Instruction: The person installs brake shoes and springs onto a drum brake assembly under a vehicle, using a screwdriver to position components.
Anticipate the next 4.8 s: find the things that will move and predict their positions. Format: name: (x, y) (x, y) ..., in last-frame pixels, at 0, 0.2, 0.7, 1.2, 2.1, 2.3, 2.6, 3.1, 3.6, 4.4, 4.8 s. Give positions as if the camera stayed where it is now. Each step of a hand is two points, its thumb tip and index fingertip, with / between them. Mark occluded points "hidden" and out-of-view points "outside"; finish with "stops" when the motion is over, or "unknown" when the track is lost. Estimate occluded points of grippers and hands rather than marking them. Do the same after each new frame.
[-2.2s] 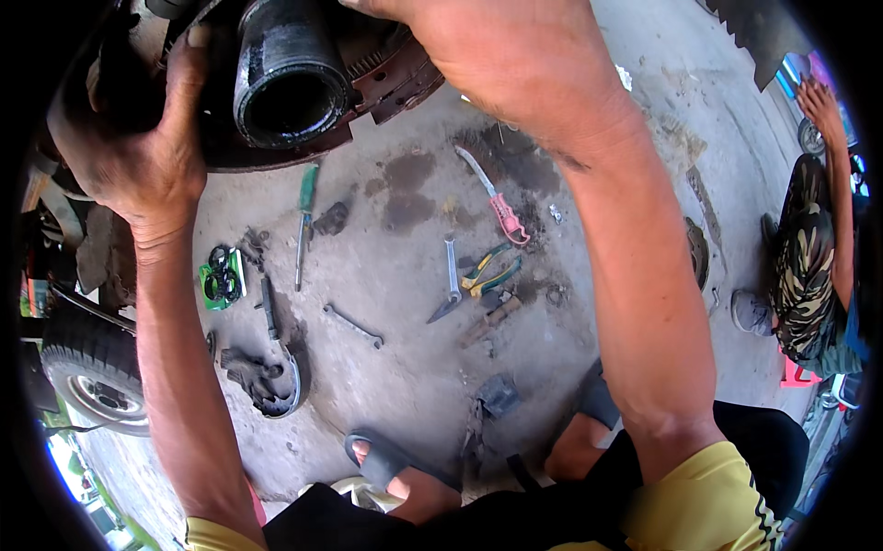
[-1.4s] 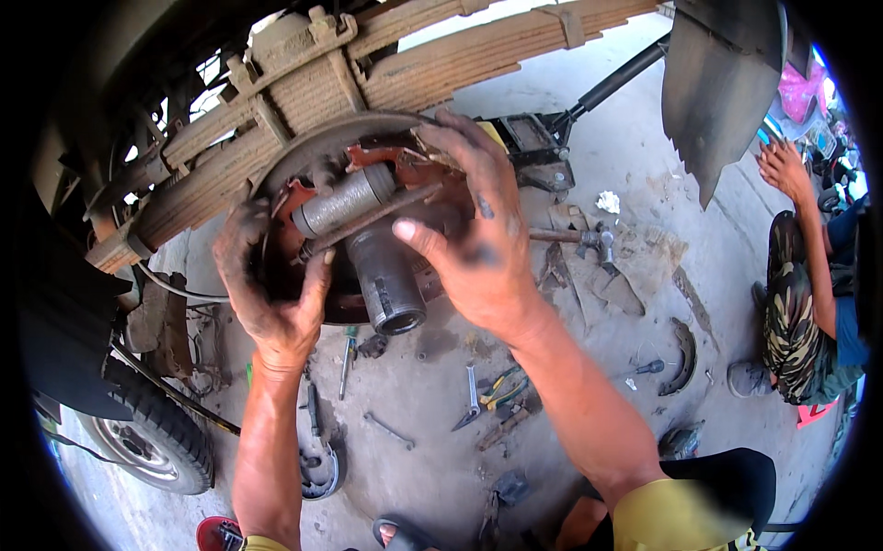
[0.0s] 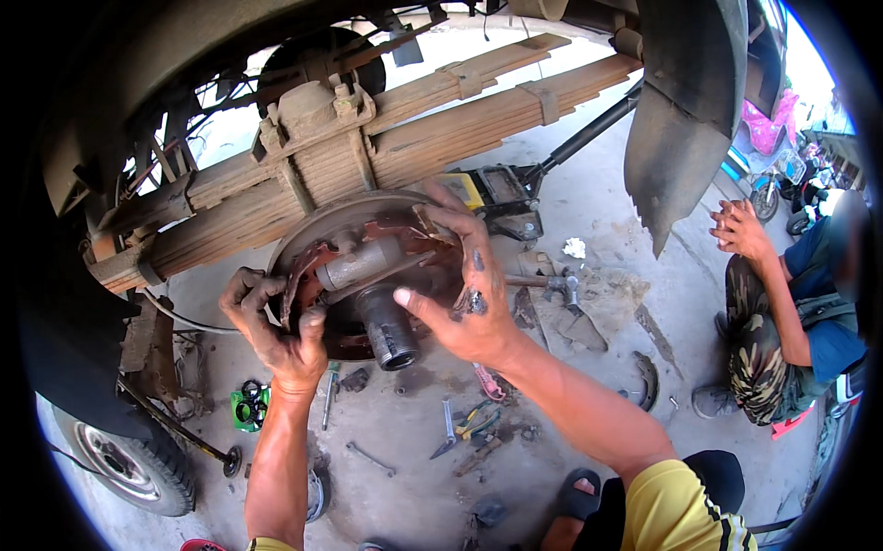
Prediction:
rusty red brake shoe with lever and strut: (436, 242) (438, 241) (421, 254) (415, 245) (415, 246) (415, 250) (411, 243) (412, 248) (413, 248) (430, 251) (433, 249)
rusty red curved brake shoe: (301, 282) (303, 279) (300, 287) (311, 278) (319, 275) (320, 273) (311, 272) (303, 281) (298, 285) (294, 281) (297, 289)
left hand: (322, 312)/(275, 283) (305, 309)/(281, 281) (327, 317)/(292, 268) (312, 301)/(303, 265) (303, 301)/(313, 271) (302, 299)/(313, 271) (300, 299)/(305, 266) (281, 316)/(279, 286) (269, 308)/(261, 268) (257, 305)/(251, 263) (262, 299)/(252, 258)
right hand: (403, 296)/(430, 214) (418, 293)/(428, 207) (413, 294)/(408, 219) (416, 286)/(406, 223) (406, 286)/(406, 224) (403, 284)/(404, 222) (397, 290)/(400, 224) (395, 292)/(401, 222) (400, 290)/(407, 221) (436, 260)/(420, 216) (436, 257)/(437, 210)

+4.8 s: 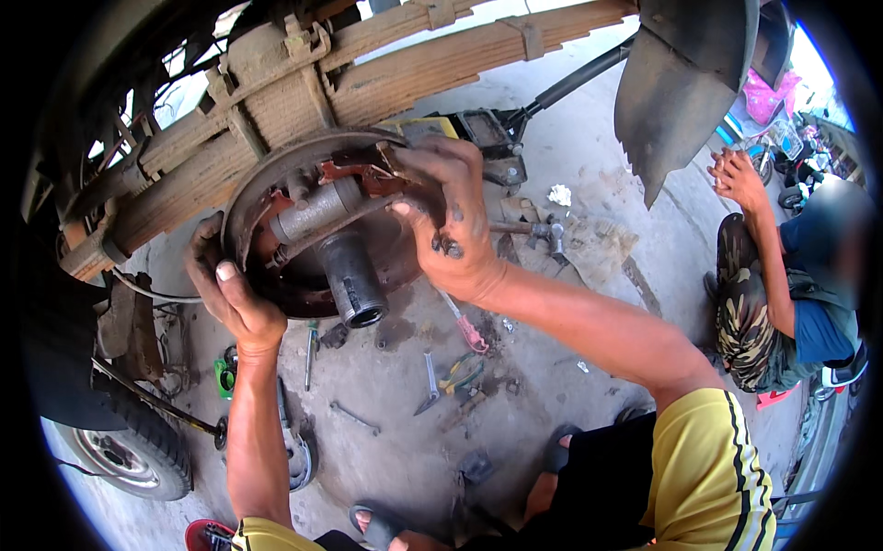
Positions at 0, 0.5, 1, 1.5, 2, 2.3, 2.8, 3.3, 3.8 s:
rusty red brake shoe with lever and strut: (400, 193) (415, 193) (423, 202) (410, 208) (430, 232) (423, 243) (416, 253) stops
rusty red curved brake shoe: (258, 248) (264, 235) (257, 231) (230, 209) (199, 212) (188, 212) (178, 213) (238, 250) (249, 234)
left hand: (220, 264)/(212, 220) (228, 266)/(219, 221) (219, 263)/(208, 214) (194, 254)/(186, 215) (180, 250)/(186, 212) (209, 227)/(167, 230) (202, 224)/(186, 214) (195, 238)/(185, 200) (209, 247)/(211, 198)
right hand: (406, 202)/(404, 150) (414, 219)/(439, 165) (427, 248)/(446, 185) (419, 244)/(425, 192) (440, 223)/(433, 195) (429, 215)/(434, 188) (439, 253)/(439, 246) (403, 405)/(399, 400) (331, 435)/(314, 422)

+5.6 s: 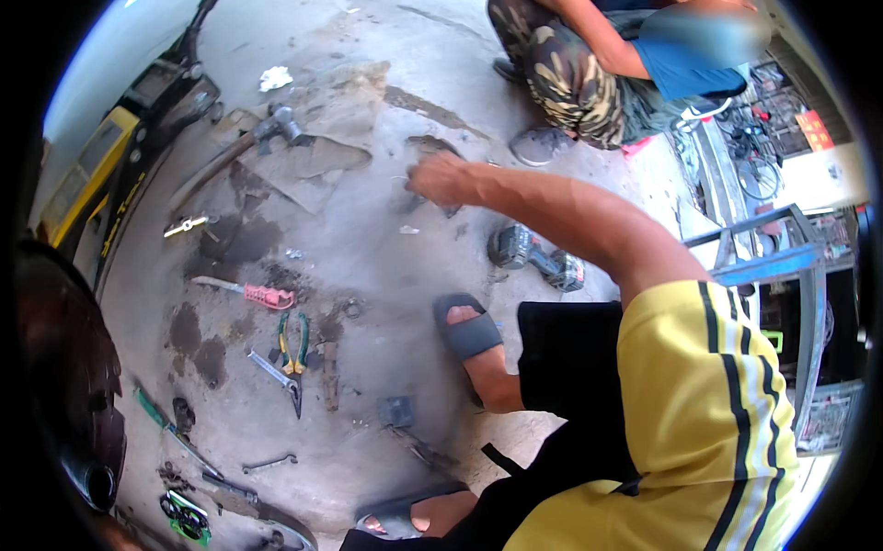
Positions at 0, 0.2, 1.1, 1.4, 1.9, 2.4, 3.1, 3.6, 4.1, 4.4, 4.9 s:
black-handled screwdriver: (413, 202) (399, 207) (136, 339) (103, 345) (149, 276) (158, 275) (176, 293) (193, 296) (193, 288) stops
rusty red brake shoe with lever and strut: (90, 372) (90, 372) (90, 372) (90, 372) (90, 372) (223, 165) (228, 195) (230, 189) (243, 181) (245, 181) (251, 180)
right hand: (424, 187)/(422, 188) (432, 209)/(429, 207) (214, 407)/(184, 353) (170, 388)/(167, 372) (177, 288)/(166, 256) (178, 266)/(172, 245) (179, 267)/(171, 246) (190, 257)/(182, 235) (201, 246)/(193, 231) (200, 242)/(193, 233) (205, 235)/(199, 232)

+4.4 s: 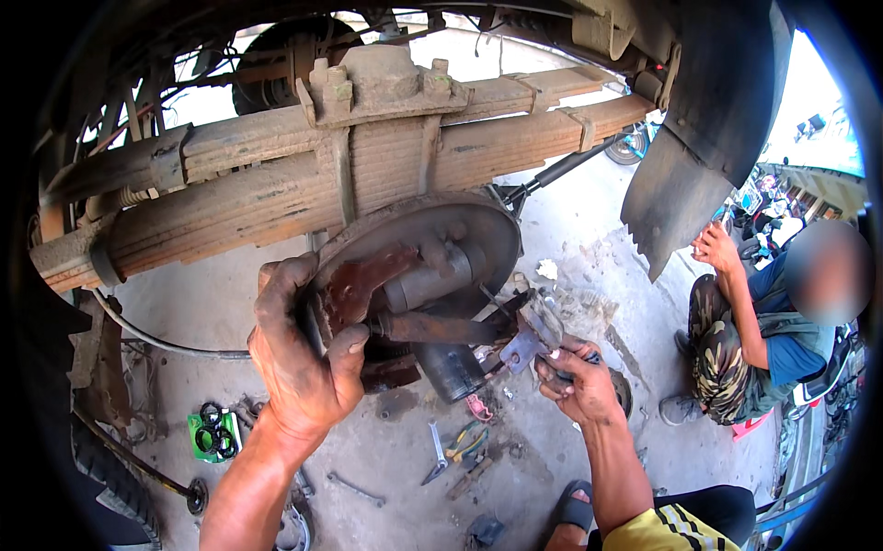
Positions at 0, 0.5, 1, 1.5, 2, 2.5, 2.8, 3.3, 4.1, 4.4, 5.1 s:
black-handled screwdriver: (546, 365) (547, 364) (547, 371) (503, 340) (503, 332) (513, 362) stops
rusty red brake shoe with lever and strut: (534, 331) (537, 332) (527, 327) (502, 284) (489, 275) (480, 284) (470, 276) (458, 267) (457, 268) (426, 273) (456, 256)
rusty red curved brake shoe: (352, 282) (354, 286) (352, 284) (348, 282) (348, 272) (325, 266) (308, 272) (303, 276) (318, 270) (292, 281) (333, 292)
left hand: (371, 336)/(296, 259) (367, 337)/(299, 263) (351, 341)/(292, 263) (345, 332)/(290, 256) (354, 295)/(304, 246) (314, 295)/(267, 242) (300, 297)/(260, 251) (299, 296)/(257, 244) (316, 304)/(288, 252) (300, 315)/(247, 251) (323, 295)/(327, 258)
right hand: (552, 351)/(539, 341) (553, 349)/(541, 344) (547, 350)/(535, 334) (504, 316)/(492, 324) (481, 350)/(486, 311) (478, 342)/(479, 308) (488, 295)/(507, 260) (471, 287)/(502, 210) (499, 284)/(491, 198) (487, 293)/(468, 207) (478, 267)/(461, 221)

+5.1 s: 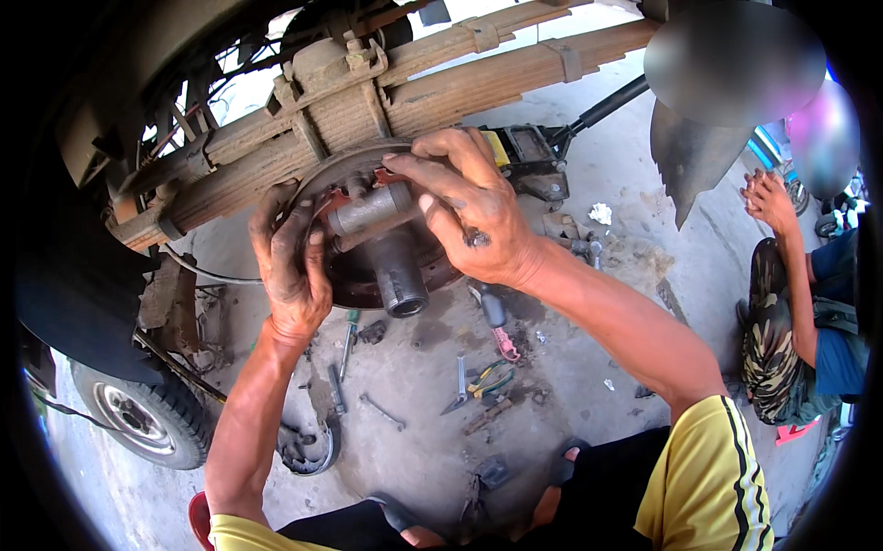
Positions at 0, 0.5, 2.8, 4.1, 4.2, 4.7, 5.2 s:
rusty red brake shoe with lever and strut: (421, 193) (418, 190) (426, 206) (447, 203) (447, 202) (445, 202) (436, 198)
rusty red curved brake shoe: (317, 227) (316, 222) hidden (329, 211) (328, 212) (331, 219) (329, 219)
right hand: (437, 201)/(394, 163) (430, 191)/(384, 167) (436, 179)/(405, 163) (435, 154)/(426, 144) (435, 155)/(427, 147) (419, 240)/(422, 158) (399, 264)/(408, 162)

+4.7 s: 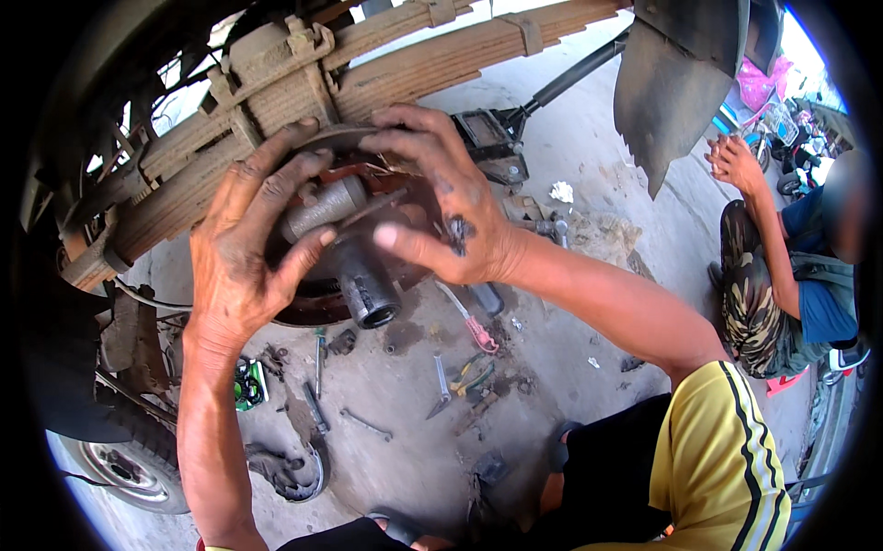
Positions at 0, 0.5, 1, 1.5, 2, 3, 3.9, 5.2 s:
rusty red brake shoe with lever and strut: (407, 193) (396, 188) (381, 187) (357, 180) (354, 188) (332, 193) hidden hidden
rusty red curved brake shoe: (280, 227) (278, 228) (275, 222) (259, 229) (270, 221) (259, 232) (259, 232) hidden
left hand: (330, 235)/(314, 159) (326, 238)/(313, 166) (325, 239)/(306, 158) (229, 200)/(258, 161) (236, 203)/(259, 167) (291, 172)/(300, 179) (327, 174)/(351, 151) (268, 186)/(233, 169)
right hand: (382, 238)/(377, 145) (363, 268)/(361, 151) (348, 261)/(364, 150) (326, 271)/(355, 154) (316, 266)/(361, 146) (286, 274)/(338, 164) (280, 284)/(320, 189) (286, 276)/(329, 182)

